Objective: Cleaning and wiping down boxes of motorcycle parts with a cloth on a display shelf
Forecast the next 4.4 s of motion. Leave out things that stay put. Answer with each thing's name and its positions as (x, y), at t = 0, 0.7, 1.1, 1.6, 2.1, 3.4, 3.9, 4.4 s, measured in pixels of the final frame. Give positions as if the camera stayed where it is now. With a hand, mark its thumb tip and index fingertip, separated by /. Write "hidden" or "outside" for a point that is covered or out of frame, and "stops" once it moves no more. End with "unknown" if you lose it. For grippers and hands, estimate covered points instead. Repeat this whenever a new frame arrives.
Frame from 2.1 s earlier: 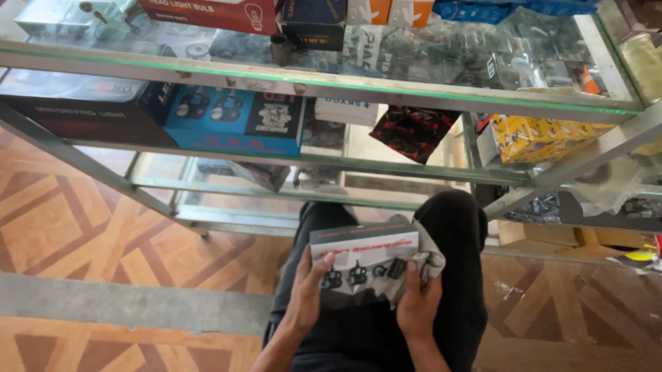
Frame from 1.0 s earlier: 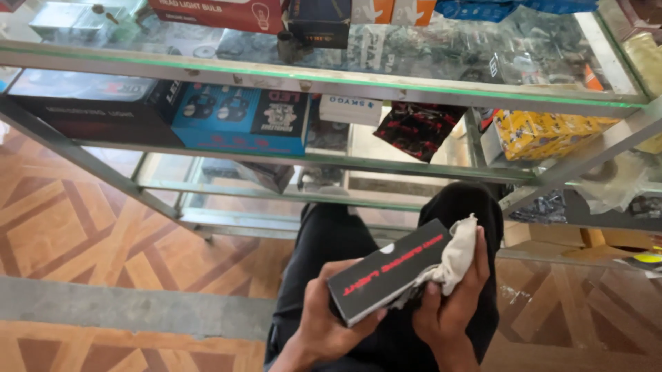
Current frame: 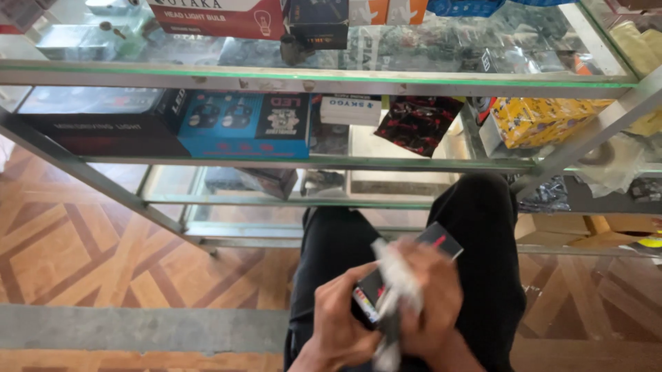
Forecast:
black and white mini driving light box: (398, 274) (378, 265) (374, 275) (366, 282) (373, 286) (345, 242) (332, 230) (407, 227)
light grey cloth: (395, 289) (433, 241) (430, 261) (395, 274) (403, 282) (412, 245) (452, 266) (484, 283)
left hand: (391, 314)/(378, 270) (370, 310)/(341, 272) (383, 328)/(364, 286) (381, 326)/(361, 292) (377, 324)/(361, 294) (336, 267)/(327, 242) (324, 271)/(302, 242) (375, 261)/(351, 228)
right hand: (400, 294)/(398, 255) (447, 259)/(439, 244) (426, 284)/(426, 241) (402, 291)/(396, 239) (401, 299)/(398, 247) (404, 265)/(402, 235) unknown

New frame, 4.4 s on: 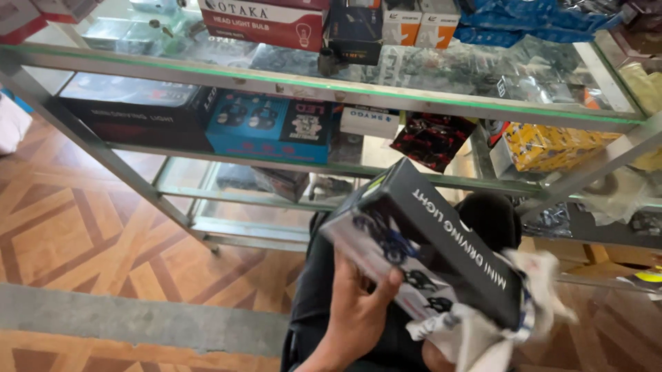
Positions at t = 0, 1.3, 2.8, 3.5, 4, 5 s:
black and white mini driving light box: (424, 250) (366, 315) (361, 303) (373, 325) (415, 211) (434, 146)
light grey cloth: (496, 315) (382, 280) (364, 309) (398, 288) (438, 292) (437, 295)
left hand: (395, 282)/(373, 246) (334, 292)/(378, 273) (338, 296)/(366, 287) (351, 310)/(379, 302) (424, 211)/(381, 167) (387, 165)/(380, 162)
right hand: (449, 345)/(427, 326) (393, 299)/(379, 255) (378, 334)/(374, 277) (395, 288)/(393, 232) (466, 288)/(452, 268) (464, 287)/(449, 271)

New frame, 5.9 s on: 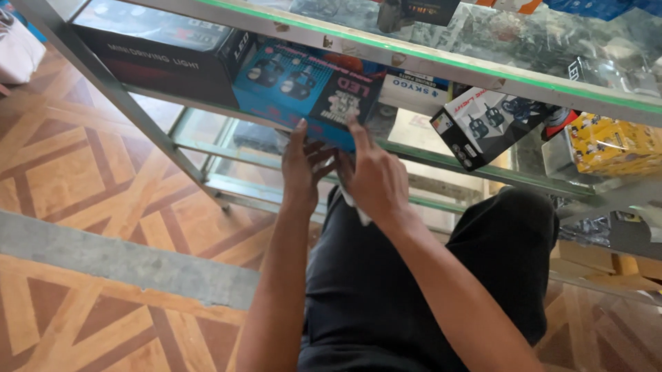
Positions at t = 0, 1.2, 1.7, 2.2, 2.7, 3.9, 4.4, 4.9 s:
light grey cloth: (352, 196) (407, 259) (413, 287) (430, 262) (415, 284) (413, 272) (396, 261) (401, 267)
blue LED light box: (308, 95) (384, 251) (390, 264) (422, 280) (412, 285) (404, 259) (423, 281) (395, 257)
left hand: (300, 128)/(317, 132) (320, 263)/(364, 242) (337, 263)/(374, 250) (361, 252)/(398, 242) (355, 254)/(404, 241) (356, 244)/(392, 232) (372, 264)/(393, 266) (354, 251)/(381, 244)
right hand: (344, 156)/(357, 116) (374, 310)/(381, 265) (399, 309)/(426, 253) (439, 274)/(468, 241) (427, 271)/(436, 229) (397, 320)/(416, 247) (392, 309)/(391, 264) (402, 303)/(408, 256)

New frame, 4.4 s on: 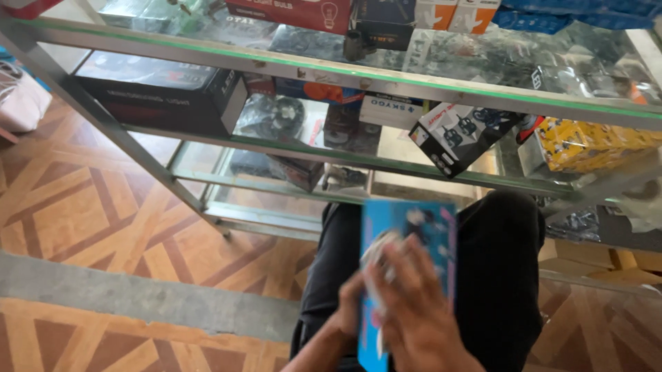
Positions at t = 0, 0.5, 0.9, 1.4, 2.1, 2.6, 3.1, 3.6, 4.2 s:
light grey cloth: (381, 263) (386, 270) (369, 278) (397, 269) (393, 288) (397, 291) (402, 278) (383, 289) (425, 235)
blue LED light box: (408, 281) (377, 258) (390, 264) (385, 276) (394, 275) (394, 268) (392, 268) (390, 275) (378, 280)
left hand: (366, 272)/(387, 273) (347, 260)/(374, 252) (350, 264)/(379, 261) (360, 283)/(392, 267) (364, 279)/(391, 272) (365, 270)/(391, 262) (358, 264)/(389, 254) (348, 265)/(371, 264) (340, 269)/(366, 249)
right hand: (381, 311)/(375, 267) (390, 305)/(392, 259) (377, 328)/(373, 289) (397, 312)/(393, 272) (388, 332)/(396, 295) (389, 331)/(392, 299) (400, 320)/(401, 281) (387, 332)/(386, 303) (414, 285)/(410, 251)

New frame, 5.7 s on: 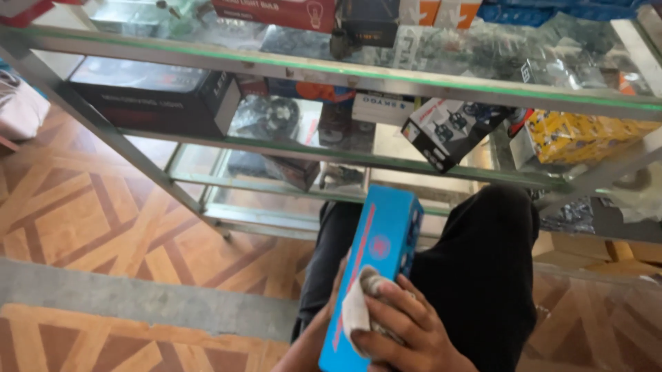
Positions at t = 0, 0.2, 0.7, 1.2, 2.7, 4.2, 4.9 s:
light grey cloth: (362, 305) (367, 312) (354, 321) (381, 293) (439, 294) (397, 323) (430, 294)
blue LED light box: (374, 277) (373, 281) (353, 260) (361, 250) (386, 268) (383, 282) (397, 293)
left hand: (344, 257)/(375, 260) (353, 280)/(382, 268) (325, 243)/(356, 237) (335, 234)/(347, 226) (343, 302)/(363, 260) (336, 265)/(372, 261) (349, 294)/(388, 277)
right hand: (363, 358)/(354, 333) (373, 349)/(366, 344) (376, 340)/(355, 331) (379, 362)/(380, 313) (431, 331)/(442, 279) (418, 341)/(422, 332) (421, 321)/(425, 278)

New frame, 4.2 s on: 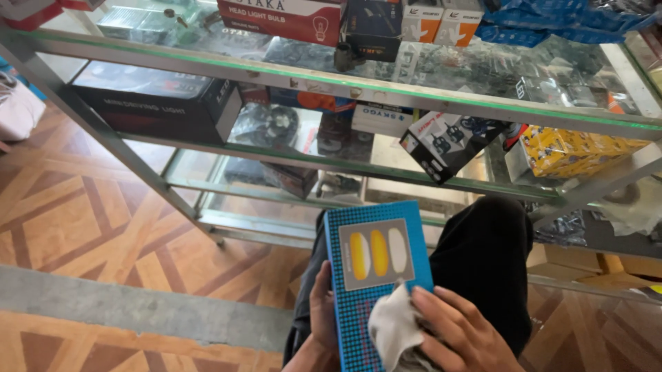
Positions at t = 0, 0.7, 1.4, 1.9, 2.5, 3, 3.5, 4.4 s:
light grey cloth: (395, 325) (428, 297) (378, 328) (390, 323) (401, 315) (402, 319) (401, 324) (411, 289)
blue LED light box: (381, 284) (394, 296) (384, 282) (373, 284) (382, 281) (370, 281) (384, 290) (405, 298)
left hand: (334, 267)/(370, 264) (347, 296)/(386, 280) (340, 292)/(388, 284) (335, 283)/(370, 273) (339, 283)/(376, 271) (332, 289)/(370, 270) (346, 291)/(395, 299) (368, 293)/(404, 272)
right hand: (416, 344)/(420, 335) (419, 324)/(424, 281) (373, 335)/(370, 337) (382, 340)/(376, 325) (395, 340)/(391, 322) (401, 330)/(399, 306) (395, 348)/(391, 330) (415, 296)/(415, 269)

